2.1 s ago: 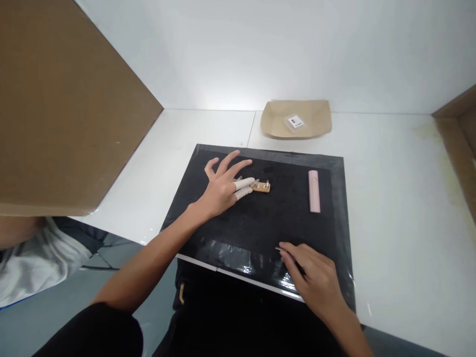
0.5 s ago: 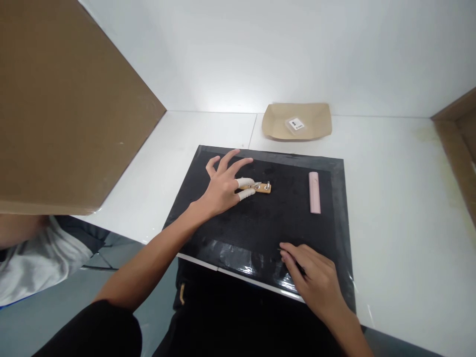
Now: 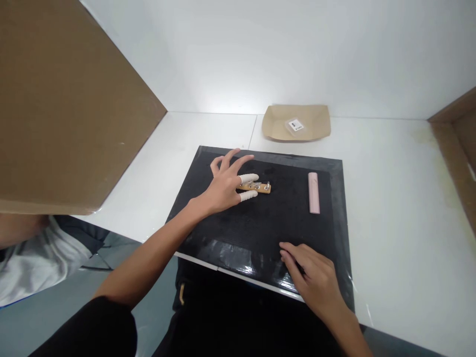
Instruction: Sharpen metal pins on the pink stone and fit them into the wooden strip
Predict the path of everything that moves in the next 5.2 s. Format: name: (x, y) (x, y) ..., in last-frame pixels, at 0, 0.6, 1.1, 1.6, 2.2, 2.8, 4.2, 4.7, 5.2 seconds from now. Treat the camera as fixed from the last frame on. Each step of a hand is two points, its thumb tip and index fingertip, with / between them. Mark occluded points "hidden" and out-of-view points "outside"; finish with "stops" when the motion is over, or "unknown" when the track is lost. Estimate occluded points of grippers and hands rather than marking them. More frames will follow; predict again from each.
small thin white stick: (281, 250) (296, 243) (286, 231) (266, 217) (263, 216) (262, 219) stops
left hand: (254, 192)/(256, 179) (230, 193)/(228, 176) (228, 194)/(230, 180) (234, 192)/(237, 182) (236, 192)/(247, 176) (243, 183)/(254, 187) (240, 178)/(243, 188) (246, 184)/(249, 188) (246, 181)/(251, 191)
right hand: (285, 253)/(280, 245) (301, 250)/(295, 241) (287, 234)/(290, 221) (267, 215)/(261, 217) (266, 216)/(259, 216) (265, 218)/(258, 219) stops

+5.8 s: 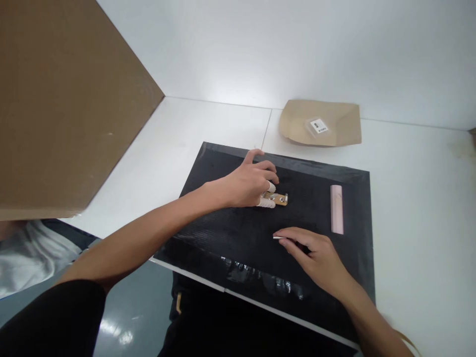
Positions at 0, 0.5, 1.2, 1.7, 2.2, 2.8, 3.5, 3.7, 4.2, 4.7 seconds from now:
left hand: (270, 197)/(263, 200) (261, 189)/(262, 200) (261, 190)/(265, 200) (264, 189)/(269, 201) (267, 190)/(268, 199) (264, 188)/(268, 199) (264, 189)/(267, 200) (264, 189)/(268, 199) (275, 196)/(268, 199) (263, 209)/(269, 187)

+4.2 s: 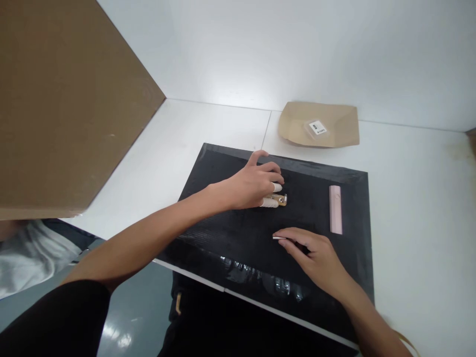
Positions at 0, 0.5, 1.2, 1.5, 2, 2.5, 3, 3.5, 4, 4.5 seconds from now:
small thin white stick: (277, 238) (278, 237) (278, 236) (278, 235) (277, 235) (278, 235) (277, 234) (278, 234) (268, 230) (268, 230)
small metal pin: hidden hidden (245, 190) (245, 190) (245, 190) (245, 190) (246, 190) (247, 190) (242, 192) (227, 221)
left hand: (275, 196)/(268, 199) (263, 209)/(269, 188) (241, 199)/(245, 186) (243, 197)/(247, 189) (247, 206)/(251, 182) (248, 202)/(255, 183) (245, 195)/(246, 192) (245, 193)/(247, 191) (238, 191)/(241, 192) (224, 217)/(224, 220)
right hand: (281, 239)/(273, 237) (281, 238)/(273, 237) (280, 238)/(273, 234) (280, 237)/(273, 233) (281, 237)/(274, 233) (281, 237)/(274, 233) (281, 237)/(273, 233) (281, 236)/(273, 232) (281, 235)/(276, 223) (350, 204)/(331, 207)

